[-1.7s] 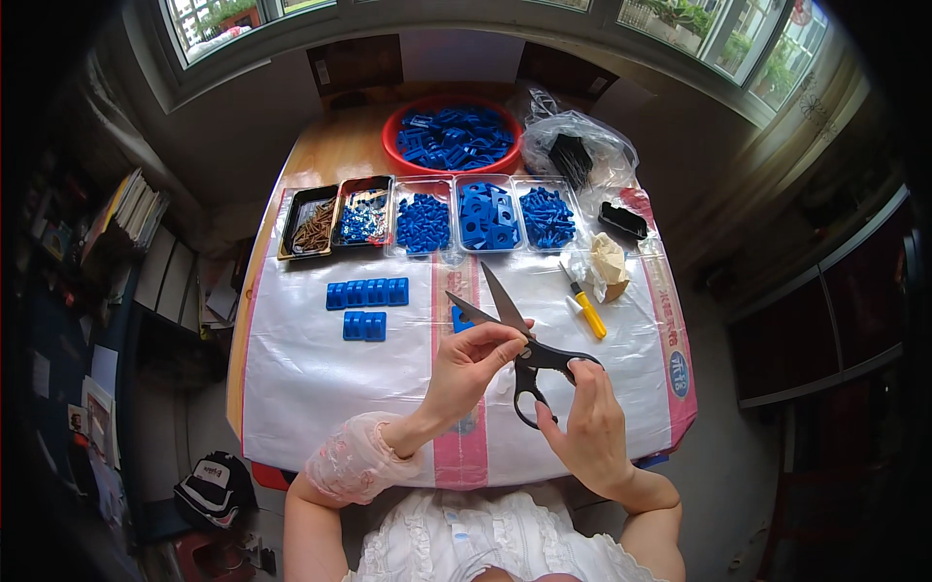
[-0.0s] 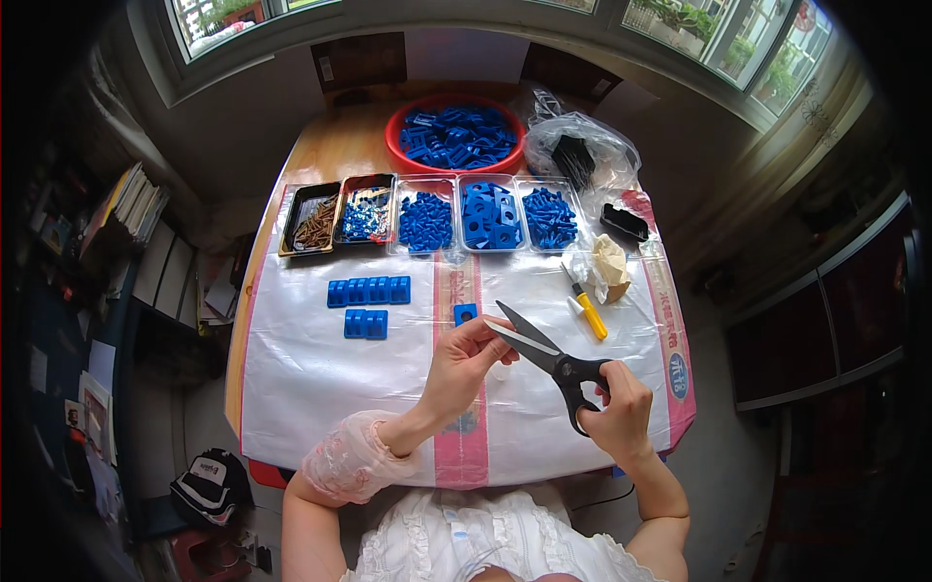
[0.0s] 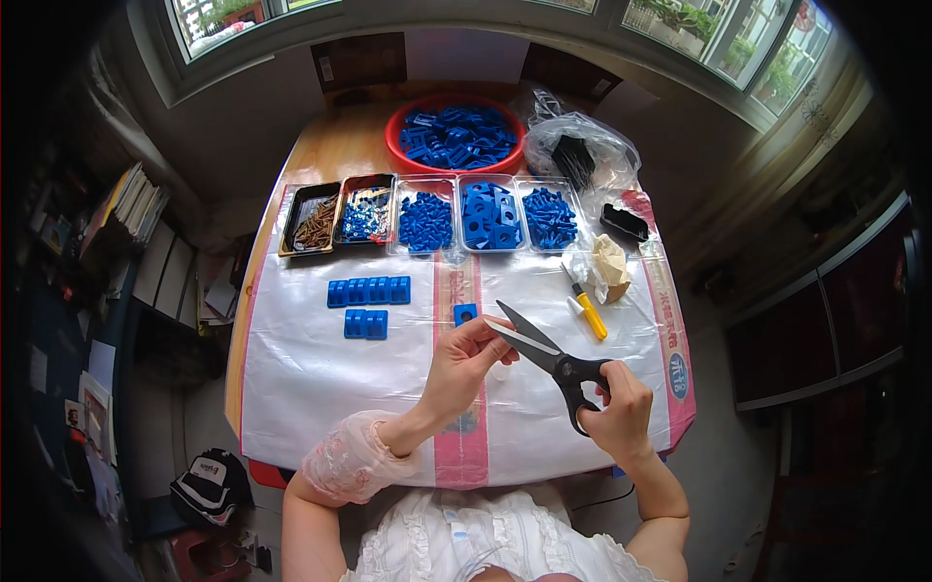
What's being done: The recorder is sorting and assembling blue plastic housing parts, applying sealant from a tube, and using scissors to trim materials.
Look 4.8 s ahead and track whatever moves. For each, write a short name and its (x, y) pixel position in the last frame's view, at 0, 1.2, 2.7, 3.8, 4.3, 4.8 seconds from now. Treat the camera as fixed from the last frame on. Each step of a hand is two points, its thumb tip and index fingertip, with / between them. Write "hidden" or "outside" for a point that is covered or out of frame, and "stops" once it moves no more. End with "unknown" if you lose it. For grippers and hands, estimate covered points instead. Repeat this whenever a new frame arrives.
black-handled scissors: (561, 365) (561, 368) (562, 369) (599, 353) (660, 329) (659, 318)
left hand: (509, 337)/(517, 328) (507, 340)/(514, 333) (512, 340)/(520, 334) (520, 332)/(528, 335) (524, 345)/(528, 341) (528, 357)/(531, 351)
right hand: (584, 399)/(601, 383) (584, 402)/(600, 387) (581, 405)/(597, 392) (597, 383)/(620, 379) (664, 356)/(674, 361) (654, 339)/(672, 349)

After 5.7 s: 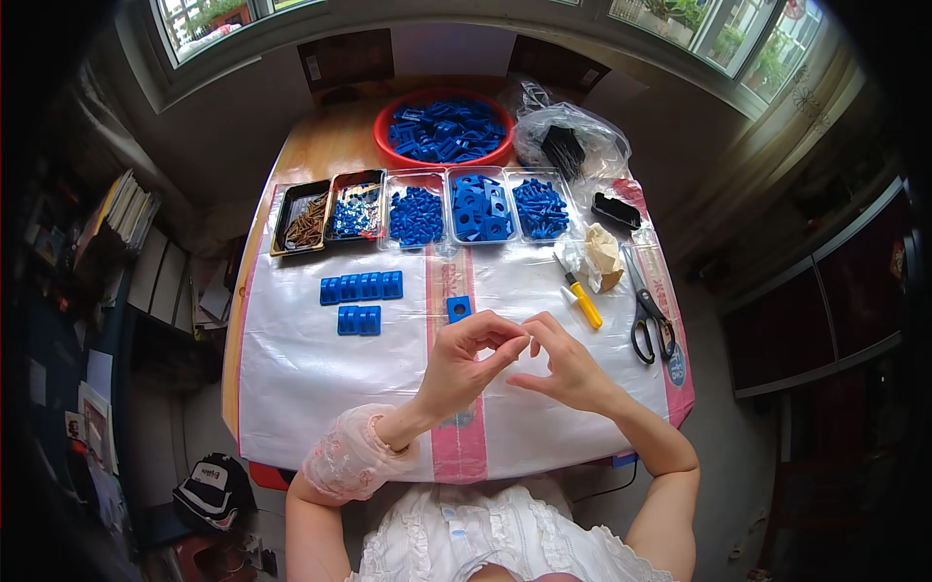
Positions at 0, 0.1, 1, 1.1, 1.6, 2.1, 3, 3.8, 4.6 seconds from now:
small white glue bottle with thin nozzle: hidden hidden (509, 333) (510, 332) (515, 338) (526, 328) (548, 303) (553, 299) (561, 295)
flat blue plastic plate with round hole: (459, 307) (459, 307) (459, 307) (459, 307) hidden hidden (461, 308) (458, 302) (463, 347)
left hand: (521, 344)/(524, 337) (519, 341)/(522, 334) (472, 276)/(472, 275) (473, 274)/(474, 273) (497, 286)/(500, 279) (510, 293)/(514, 283) (464, 329)/(457, 297) (468, 326)/(460, 296) (477, 349)/(462, 351)
right hand: (515, 379)/(517, 344) (506, 379)/(504, 347) (526, 324)/(501, 328) (529, 320)/(499, 329) (534, 328)/(505, 330) (540, 323)/(510, 322) (560, 303)/(544, 298) (569, 300)/(553, 292) (579, 296)/(566, 294)

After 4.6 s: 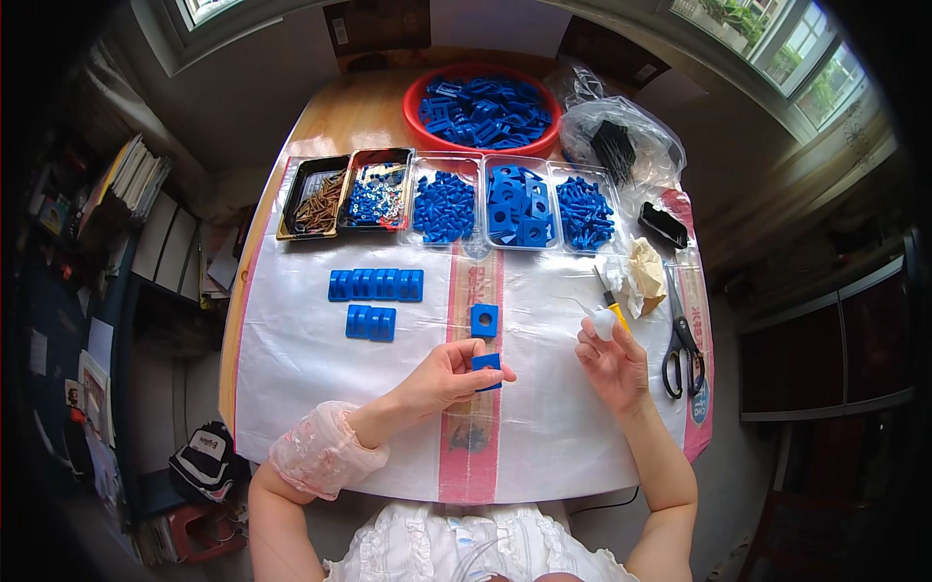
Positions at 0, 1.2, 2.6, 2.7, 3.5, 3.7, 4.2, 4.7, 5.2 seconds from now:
small white glue bottle with thin nozzle: (603, 324) (595, 329) (609, 303) (608, 300) (599, 313) (599, 316) (599, 314) (596, 316) (601, 322)
flat blue plastic plate with round hole: (486, 371) (479, 337) (480, 303) (481, 304) (489, 377) (482, 380) (478, 385) stops
left hand: (501, 371)/(484, 371) (459, 331)/(497, 328) (480, 307)/(497, 290) (481, 310)/(499, 293) (499, 377)/(480, 381) (490, 379)/(457, 388) (490, 397)/(451, 407) (497, 396)/(450, 404) (492, 416)/(446, 413)
right hand: (617, 320)/(603, 314) (611, 321)/(592, 315) (623, 303)/(603, 299) (622, 303)/(602, 301) (612, 318)/(599, 300) (611, 322)/(598, 303) stops

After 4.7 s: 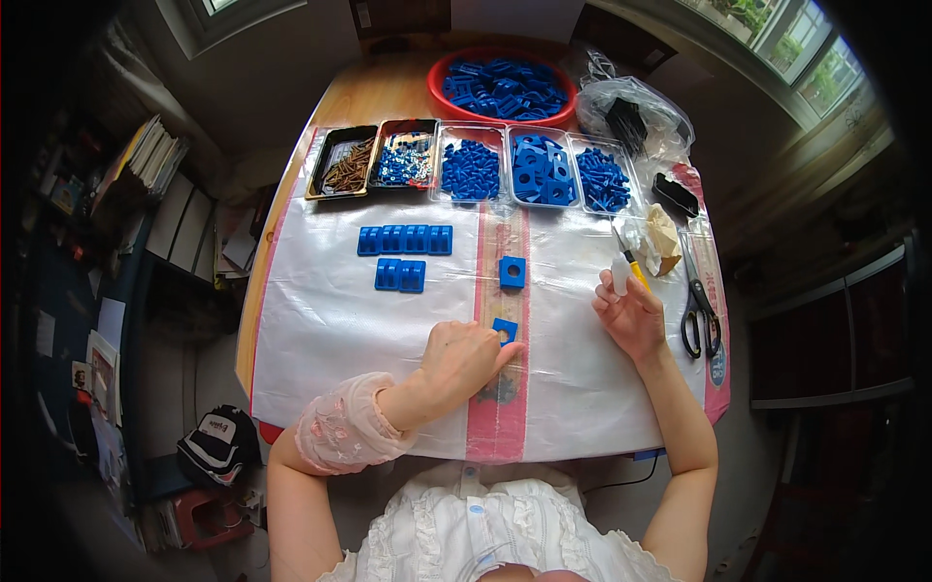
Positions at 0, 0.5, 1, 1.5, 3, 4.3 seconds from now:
flat blue plastic plate with round hole: (504, 332) (504, 336) (504, 336) (504, 336) (504, 336) (521, 306)
left hand: (525, 350)/(477, 360) (520, 369)/(474, 368) (124, 382)/(136, 369) (319, 444)/(306, 435) (423, 351)/(417, 345) (527, 311)/(530, 306)

